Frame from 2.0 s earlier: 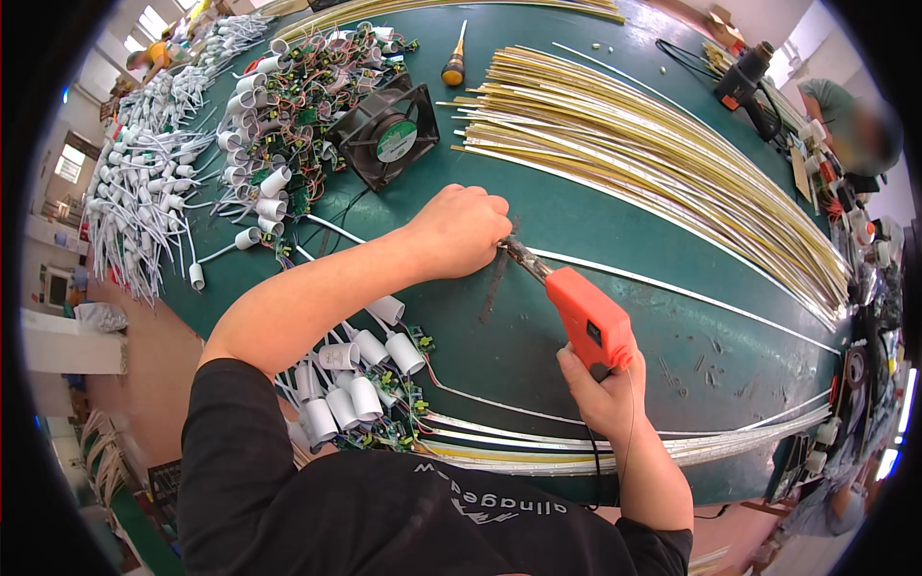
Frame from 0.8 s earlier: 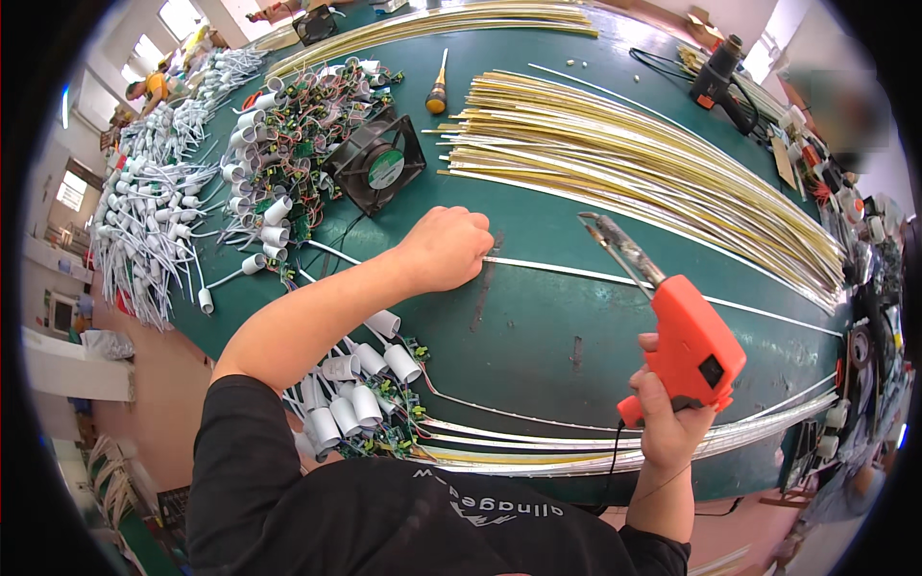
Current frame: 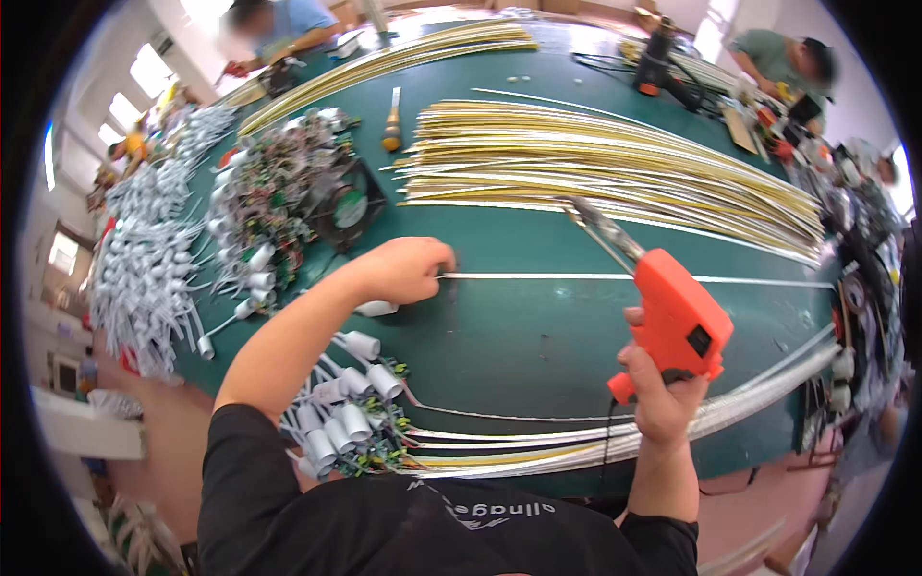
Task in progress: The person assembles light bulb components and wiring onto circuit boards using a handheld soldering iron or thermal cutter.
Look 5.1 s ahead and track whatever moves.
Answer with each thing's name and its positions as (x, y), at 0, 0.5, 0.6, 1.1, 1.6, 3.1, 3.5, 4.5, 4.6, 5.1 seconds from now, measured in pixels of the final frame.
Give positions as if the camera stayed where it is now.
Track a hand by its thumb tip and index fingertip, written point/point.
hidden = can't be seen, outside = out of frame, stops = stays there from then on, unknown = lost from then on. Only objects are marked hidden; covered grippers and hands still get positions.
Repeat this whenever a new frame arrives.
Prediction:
orange soldering gun: (674, 310) (651, 301) (651, 302) (702, 302) (734, 312) (752, 311) (742, 307) (733, 302) (729, 295) (740, 302)
long white LED strip: (622, 276) (711, 301) (708, 306) (735, 384) (649, 419) hidden hidden hidden hidden hidden
long white LED strip: hidden hidden hidden hidden hidden (631, 265) (611, 293) (647, 274) (645, 271) (629, 268)
white end cap with circuit board and cable: (377, 307) (342, 318) hidden hidden hidden hidden hidden hidden hidden hidden
left hand: (429, 280)/(444, 271) (409, 298)/(433, 286) (421, 326)/(429, 321) (362, 396)/(364, 394) (431, 329)/(434, 309) (442, 281)/(439, 285) (402, 316)/(403, 318) (454, 275)/(443, 271) (451, 278)/(436, 270) (307, 301)/(303, 293)
right hand: (632, 353)/(658, 299) (617, 348)/(643, 297) (617, 347)/(647, 296) (659, 349)/(688, 291) (686, 349)/(714, 295) (705, 343)/(729, 295) (700, 340)/(722, 289) (694, 335)/(716, 288) (690, 334)/(713, 285) (708, 325)/(717, 290)

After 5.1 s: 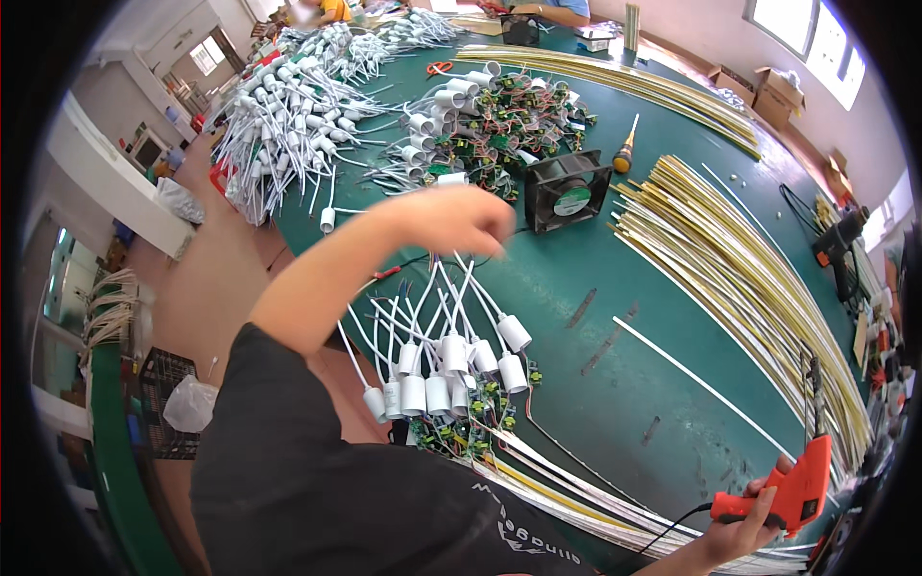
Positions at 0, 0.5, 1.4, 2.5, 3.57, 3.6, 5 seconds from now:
orange soldering gun: (800, 485) (796, 479) (757, 452) (718, 417) (786, 454) (791, 457) (765, 445)
white end cap with circuit board and cable: (432, 209) (440, 202) (559, 362) (660, 432) (665, 452) stops
left hand: (496, 256)/(493, 245) (418, 236)/(442, 221) (595, 357)/(607, 332) (685, 417)/(684, 414) (700, 438)/(702, 434) (698, 437)/(699, 434) (697, 422)/(691, 423)
right hand: (773, 488)/(791, 467) (768, 482)/(792, 458) (701, 459)/(727, 436) (680, 433)/(726, 414) (740, 450)/(749, 441) (748, 451)/(756, 443) (715, 444)/(739, 429)

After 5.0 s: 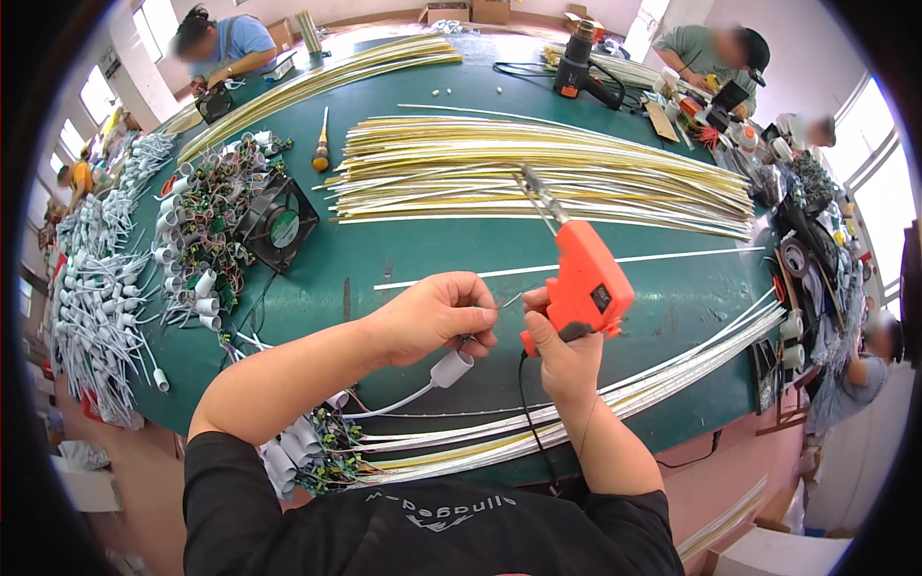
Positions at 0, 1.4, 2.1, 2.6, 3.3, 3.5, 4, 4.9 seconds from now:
orange soldering gun: (586, 276) (518, 289) (461, 310) (460, 315) (455, 316) (456, 317) (484, 312) (482, 312)
white end cap with circuit board and cable: (451, 369) (320, 318) (318, 308) (320, 305) (320, 305) (321, 305) (318, 304) (313, 309)
left hand: (493, 313)/(491, 318) (371, 296)/(365, 298) (374, 298)/(366, 297) (374, 297)/(367, 297) (374, 297)/(366, 296) (375, 297)/(368, 296) (374, 296)/(367, 297) (366, 299)/(362, 292)
right hand: (528, 317)/(547, 285) (501, 343)/(501, 294) (457, 351)/(453, 327) (458, 352)/(456, 334) (452, 354)/(450, 330) (455, 355)/(454, 336) (473, 356)/(467, 321) (475, 360)/(475, 314)

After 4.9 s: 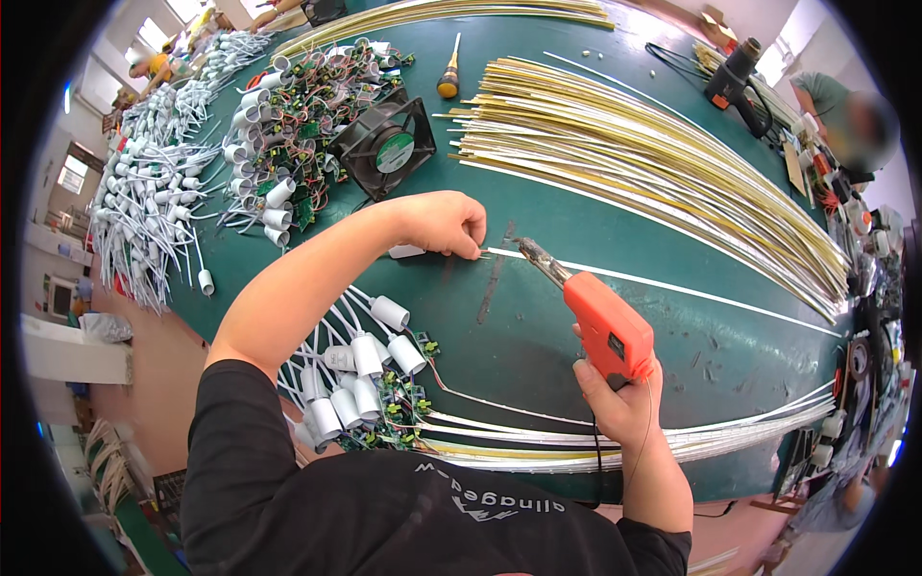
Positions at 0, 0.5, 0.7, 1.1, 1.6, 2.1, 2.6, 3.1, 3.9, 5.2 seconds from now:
orange soldering gun: (606, 320) (607, 320) (608, 319) (608, 318) (607, 318) (597, 311) (586, 307) (581, 308) (603, 311) (587, 307)
right hand: (581, 368)/(598, 319) (583, 366)/(598, 320) (583, 366)/(601, 317) (584, 365)/(600, 319) (582, 366)/(600, 318) (574, 359)/(587, 312) (561, 353)/(577, 312) (561, 355)/(573, 322) (578, 356)/(593, 308) (566, 351)/(576, 308)

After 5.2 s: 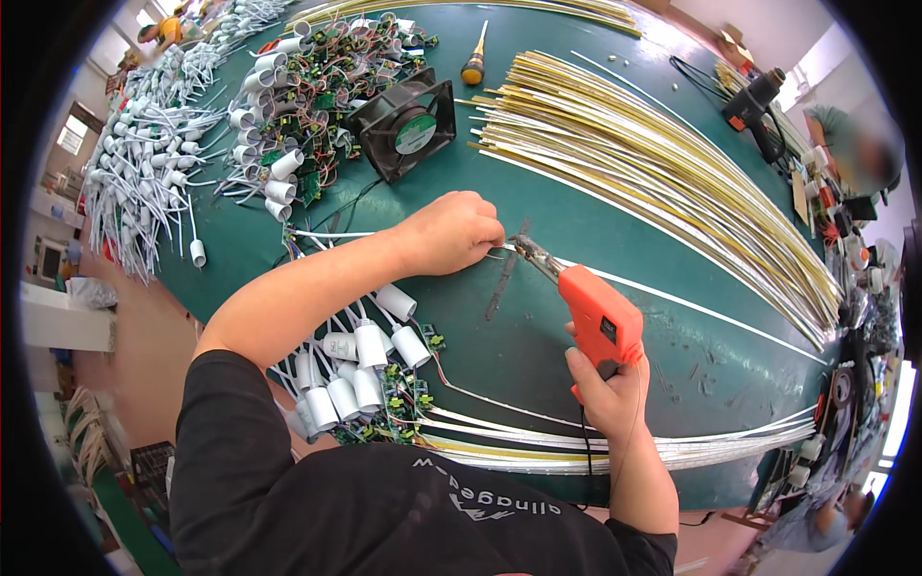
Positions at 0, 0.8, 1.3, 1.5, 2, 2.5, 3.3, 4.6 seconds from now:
orange soldering gun: (599, 312) (629, 314) (621, 318) (620, 318) (619, 319) (621, 318) (611, 317) (630, 318)
right hand: (574, 355)/(588, 312) (594, 354)/(609, 317) (589, 359)/(605, 318) (587, 361)/(604, 322) (587, 363)/(603, 323) (591, 360)/(610, 316) (581, 359)/(597, 317) (599, 357)/(612, 322)

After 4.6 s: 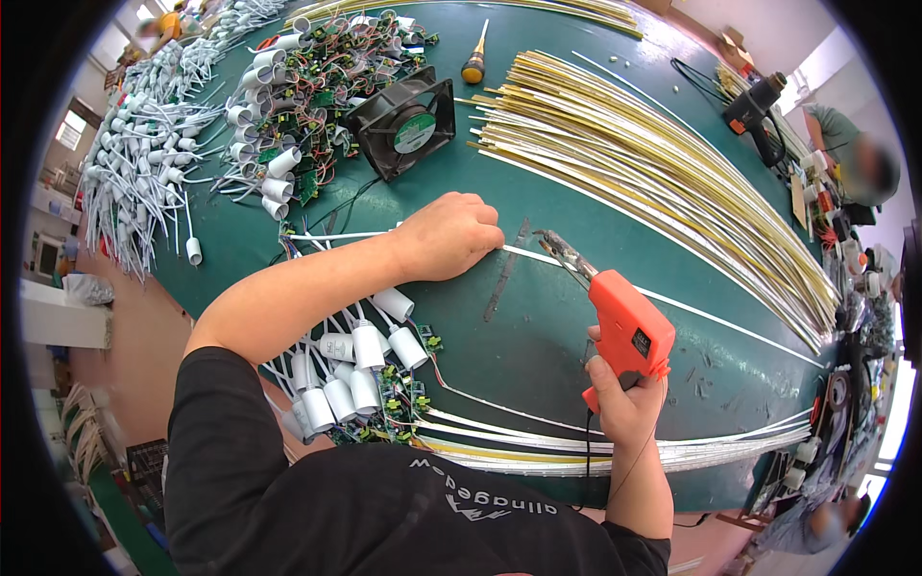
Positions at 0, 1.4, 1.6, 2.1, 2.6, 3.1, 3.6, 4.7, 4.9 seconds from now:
orange soldering gun: (628, 321) (689, 345) (698, 348) (698, 348) (723, 358) (738, 352) (737, 352) (759, 365) (756, 363)
long white LED strip: (677, 304) (715, 318) (707, 313) (689, 331) (607, 410) (625, 410) stops
long white LED strip: hidden hidden hidden hidden hidden hidden (711, 256) (665, 328) (666, 332)
white end cap with circuit board and cable: hidden hidden hidden (418, 290) (390, 284) (411, 287) stops
left hand: (489, 248)/(487, 249) (489, 249)/(499, 240) (486, 243)/(496, 237) (476, 316)/(478, 313) (437, 384)/(443, 370) (507, 154)/(503, 151) (510, 158)/(510, 155) (471, 249)/(467, 250) (485, 254)/(482, 252)
right hand: (597, 359)/(610, 324) (651, 380)/(677, 337) (656, 379)/(684, 336) (660, 383)/(694, 341) (678, 388)/(714, 344) (695, 374)/(730, 337) (700, 376)/(726, 344) (715, 383)/(746, 348) (714, 383)/(744, 350)

